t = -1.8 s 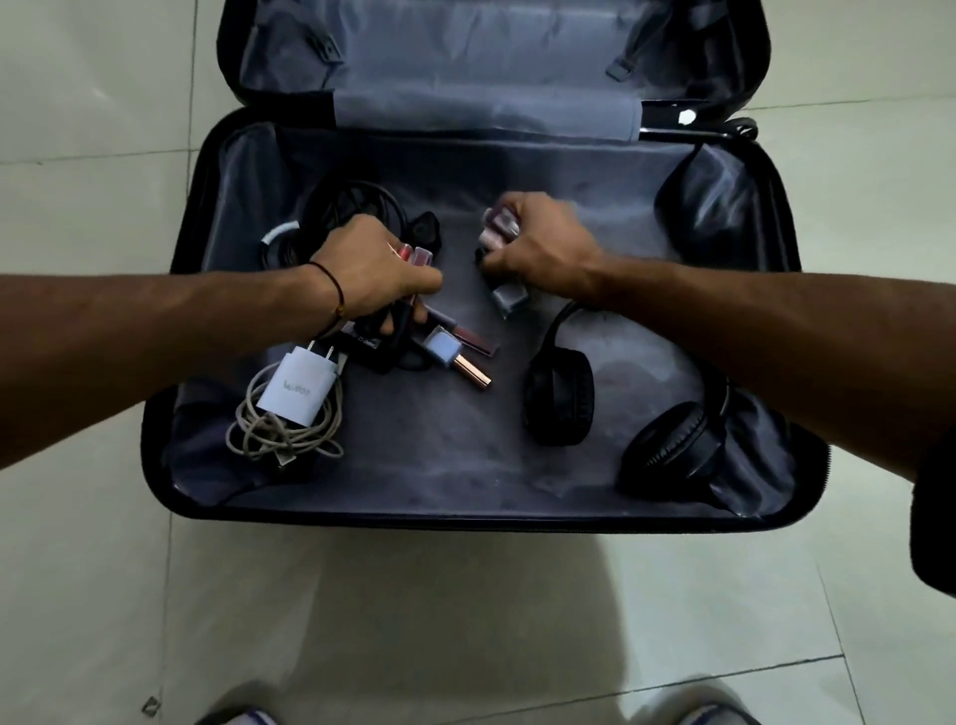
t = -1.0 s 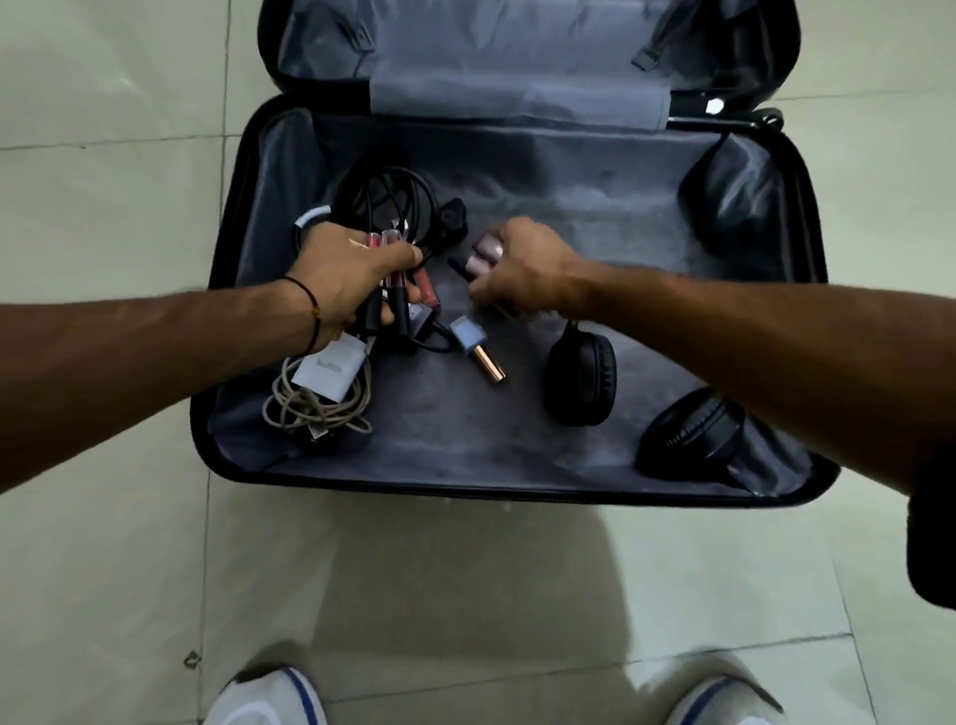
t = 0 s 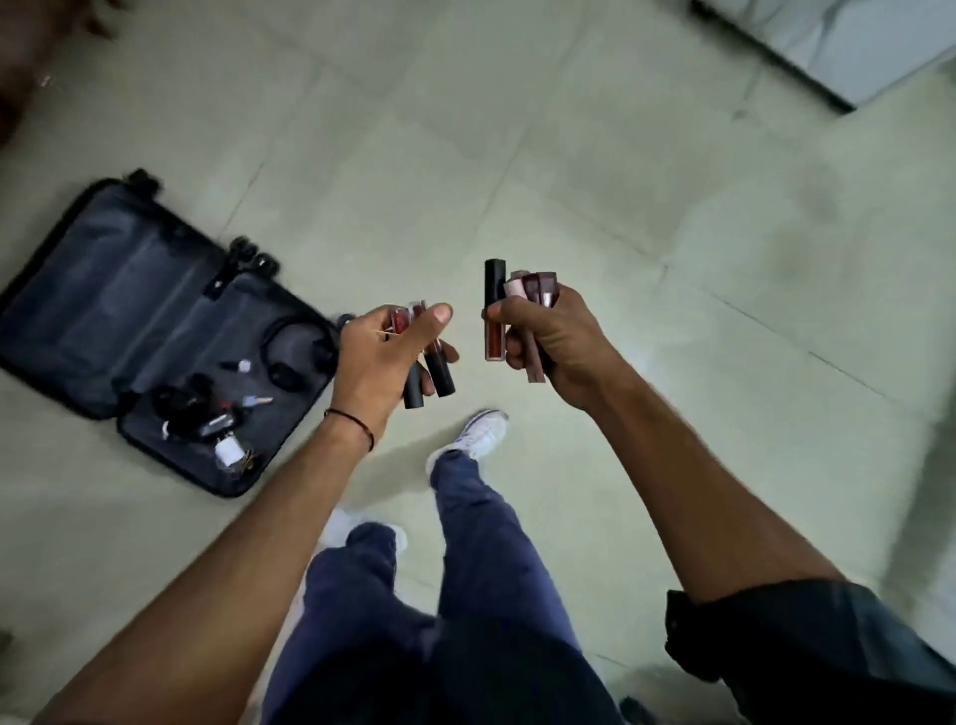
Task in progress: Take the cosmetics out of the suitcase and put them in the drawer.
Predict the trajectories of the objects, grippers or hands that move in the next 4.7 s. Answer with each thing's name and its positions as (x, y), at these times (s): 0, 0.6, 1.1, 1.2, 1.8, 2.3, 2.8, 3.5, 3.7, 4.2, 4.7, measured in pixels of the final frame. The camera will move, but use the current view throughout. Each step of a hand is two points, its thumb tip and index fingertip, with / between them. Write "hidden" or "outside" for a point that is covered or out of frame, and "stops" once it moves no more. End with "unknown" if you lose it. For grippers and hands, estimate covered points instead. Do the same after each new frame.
reddish liquid lipstick with black cap: (494, 309) outside outside outside outside outside outside outside stops
dark red liquid lipstick with black cap: (432, 353) outside outside outside outside outside outside outside outside stops
pink-red liquid lipstick with black cap: (406, 359) outside outside outside outside outside outside outside outside outside outside
mauve liquid lipstick with black cap: (544, 344) outside outside outside outside outside outside outside outside outside outside
pale pink cosmetic tube: (524, 329) outside outside outside outside hidden hidden outside outside outside outside
brown square lipstick: (547, 290) outside outside outside outside outside outside hidden hidden hidden hidden
left hand: (448, 306)/(434, 333) outside outside outside outside outside outside outside outside outside outside
right hand: (489, 317)/(498, 308) outside outside outside outside outside outside outside outside outside outside

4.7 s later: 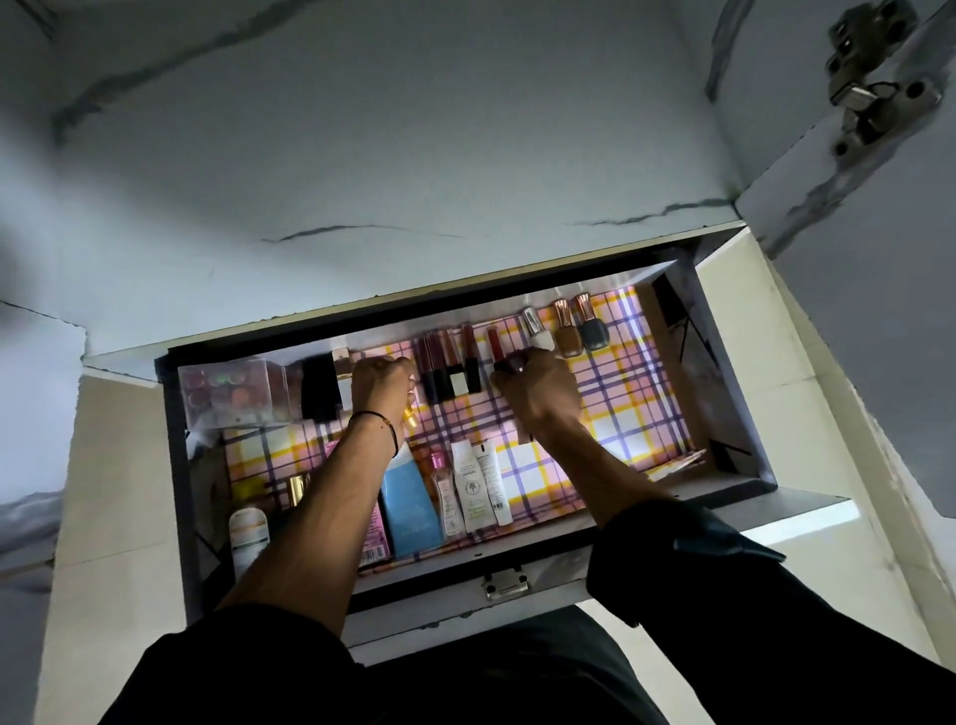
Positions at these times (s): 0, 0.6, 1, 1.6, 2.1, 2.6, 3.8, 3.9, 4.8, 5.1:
pink-red liquid lipstick with black cap: (497, 353) (477, 354) stops
mauve liquid lipstick with black cap: (516, 420) (520, 412) (523, 406) (520, 393) (494, 360) (492, 349) stops
pale pink cosmetic tube: (521, 419) (508, 415) (513, 390) (454, 389) (428, 388) (422, 384) (403, 395) (376, 399) (348, 412) (423, 406)
brown square lipstick: hidden hidden hidden hidden (526, 338) (510, 361) (465, 369) (436, 367) (364, 373) (364, 373)
yellow cosmetic tube: (408, 414) (420, 423) (428, 430) hidden hidden (400, 439) (383, 458) hidden hidden hidden
left hand: (411, 372)/(413, 374) (423, 376)/(418, 356) (450, 370)/(453, 378) (455, 377)/(448, 382) (428, 379)/(424, 386) (421, 375)/(419, 381) (397, 386)/(395, 395) (370, 393)/(371, 402) (340, 411)/(347, 412) (417, 403)/(418, 397)
right hand: (494, 366)/(498, 366) (483, 357)/(481, 349) (512, 357)/(503, 360) (511, 349)/(518, 351) (507, 346)/(513, 336) (495, 364)/(495, 364) (475, 374)/(467, 364) (446, 374)/(441, 363) (408, 372)/(394, 367) (431, 382)/(424, 380)

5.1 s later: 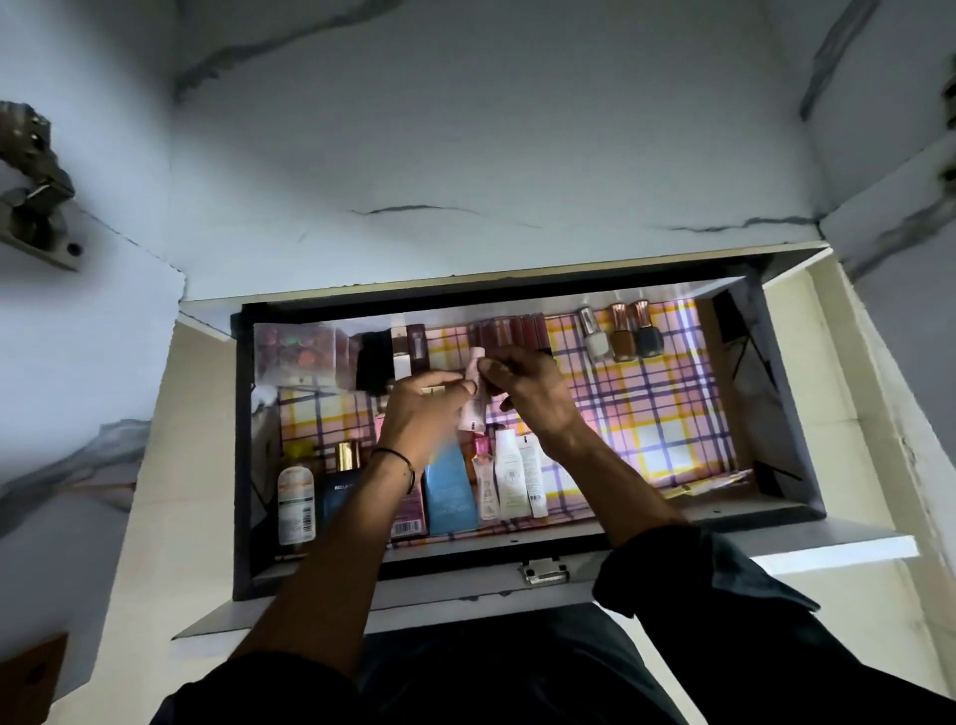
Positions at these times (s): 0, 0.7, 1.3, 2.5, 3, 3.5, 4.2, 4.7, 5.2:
pale pink cosmetic tube: (475, 390) (566, 445) (584, 457) (563, 457) (568, 410) (567, 462) (553, 469) stops
yellow cosmetic tube: hidden (502, 441) (538, 433) (499, 423) (492, 426) (501, 432) (546, 424) (595, 460) (591, 466)
left hand: (471, 385)/(471, 380) (491, 402)/(505, 408) (520, 411)/(512, 404) (468, 426)/(471, 405) (464, 425)/(461, 411) (471, 422)/(465, 408) (530, 420)/(524, 408) (545, 473)/(541, 419) (552, 453)/(537, 447)
right hand: (486, 367)/(479, 365) (560, 421)/(558, 402) (587, 435)/(582, 422) (577, 439)/(575, 422) (586, 411)/(594, 411) (584, 436)/(573, 432) (566, 423)/(560, 419) (585, 439)/(585, 428) (596, 423)/(594, 425)

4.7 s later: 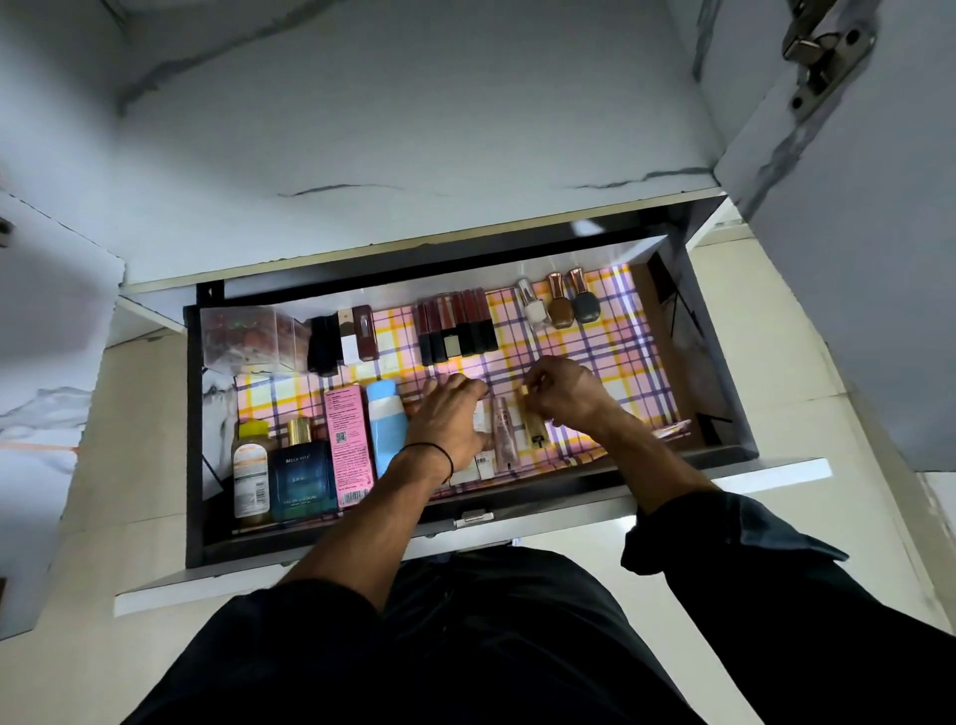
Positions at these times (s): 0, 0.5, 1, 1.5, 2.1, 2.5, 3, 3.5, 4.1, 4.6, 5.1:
yellow cosmetic tube: (532, 417) (528, 423) (528, 423) (524, 425) (520, 428) (512, 435) (511, 434) hidden hidden hidden hidden
slim white cosmetic tube: (484, 439) (474, 434) (483, 372) (479, 436) (480, 440) (480, 440) (480, 440) hidden hidden hidden hidden
left hand: (488, 436)/(484, 386) (489, 413)/(475, 409) (477, 399)/(471, 395) (444, 432)/(445, 423) (467, 433)/(467, 393) (459, 434)/(464, 395) (424, 459)/(424, 422) outside outside outside outside
right hand: (525, 400)/(526, 391) (536, 384)/(535, 387) (489, 355)/(487, 359) (479, 411)/(478, 410) (512, 412)/(518, 403) (516, 418)/(520, 403) (505, 442)/(501, 411) outside outside outside outside

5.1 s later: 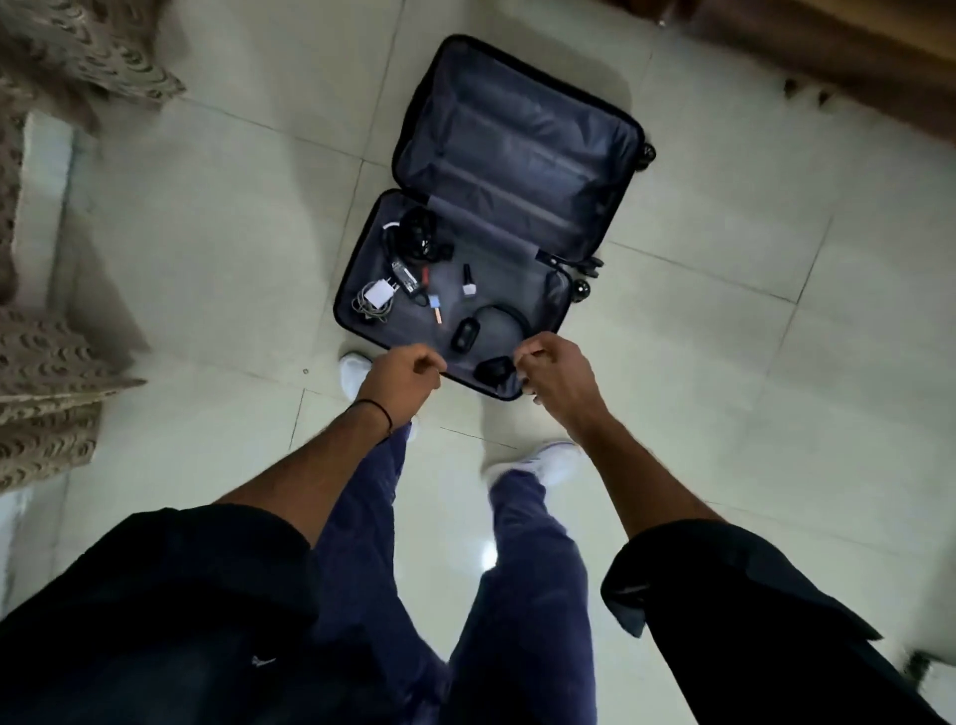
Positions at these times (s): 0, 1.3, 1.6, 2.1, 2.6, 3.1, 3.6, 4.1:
blue nail polish with rose-gold cap: (436, 306) (442, 289) (376, 291) (373, 288) (393, 289) (430, 282) (406, 284) (437, 379)
grey nail polish with black cap: (469, 281) (480, 277) (449, 286) hidden hidden hidden hidden hidden
red lip gloss with silver cap: (426, 272) (426, 272) (426, 272) (432, 269) (446, 317) (452, 312) (476, 335) (480, 399)
white charger with coiled cable: (373, 299) (373, 299) (377, 290) (379, 293) (393, 300) stops
black laptop adapter with cable: (414, 250) (414, 250) (414, 250) (414, 250) (414, 250) (427, 266) (412, 260) (426, 267)
left hand: (429, 372)/(444, 373) (439, 296)/(442, 290) (387, 291)/(381, 296) (374, 288)/(376, 279) (395, 292)/(398, 288) (417, 286)/(432, 275) (403, 290)/(411, 268) (445, 387)/(439, 395)
right hand: (525, 361)/(515, 364) (472, 277)/(474, 274) (452, 271)/(449, 286) (420, 280)/(437, 279) (436, 318)/(444, 314) (444, 314)/(449, 313) (470, 338)/(472, 337) (471, 403)/(474, 400)

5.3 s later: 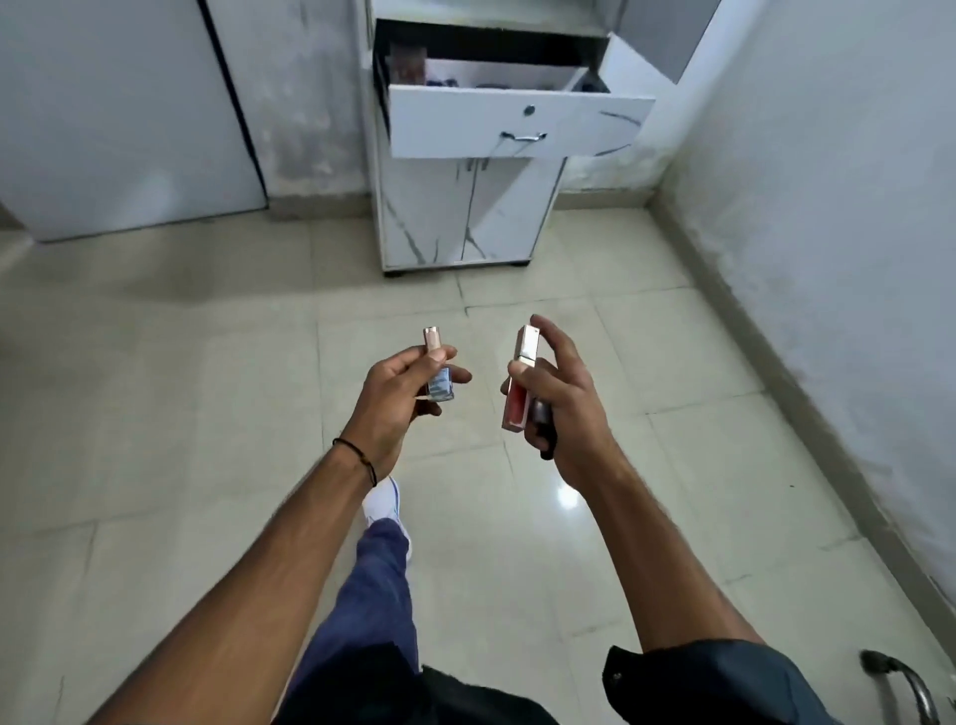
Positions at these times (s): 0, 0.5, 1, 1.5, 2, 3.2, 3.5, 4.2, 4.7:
blue nail polish with rose-gold cap: (438, 368) (466, 105) (491, 45) (501, 83) (487, 86) (483, 90) (483, 92) (482, 93) (494, 93)
grey nail polish with black cap: (545, 428) (544, 138) (562, 53) (560, 97) hidden hidden hidden hidden (533, 101)
red lip gloss with silver cap: (521, 378) (530, 97) (552, 22) (549, 81) (521, 88) (522, 95) (524, 90) stops
left hand: (439, 353)/(456, 359) (471, 93)/(477, 106) (495, 36)/(496, 48) (505, 76)/(505, 84) (488, 81)/(490, 84) (484, 84)/(484, 88) (483, 84)/(483, 91) (483, 87)/(483, 92) (495, 86)/(490, 89)
right hand: (513, 371)/(522, 324) (527, 97)/(539, 76) (550, 22)/(556, 9) (547, 79)/(545, 74) (515, 85)/(519, 92) (518, 100)/(523, 111) (523, 90)/(525, 110) (519, 96)/(519, 105) (536, 91)/(530, 93)

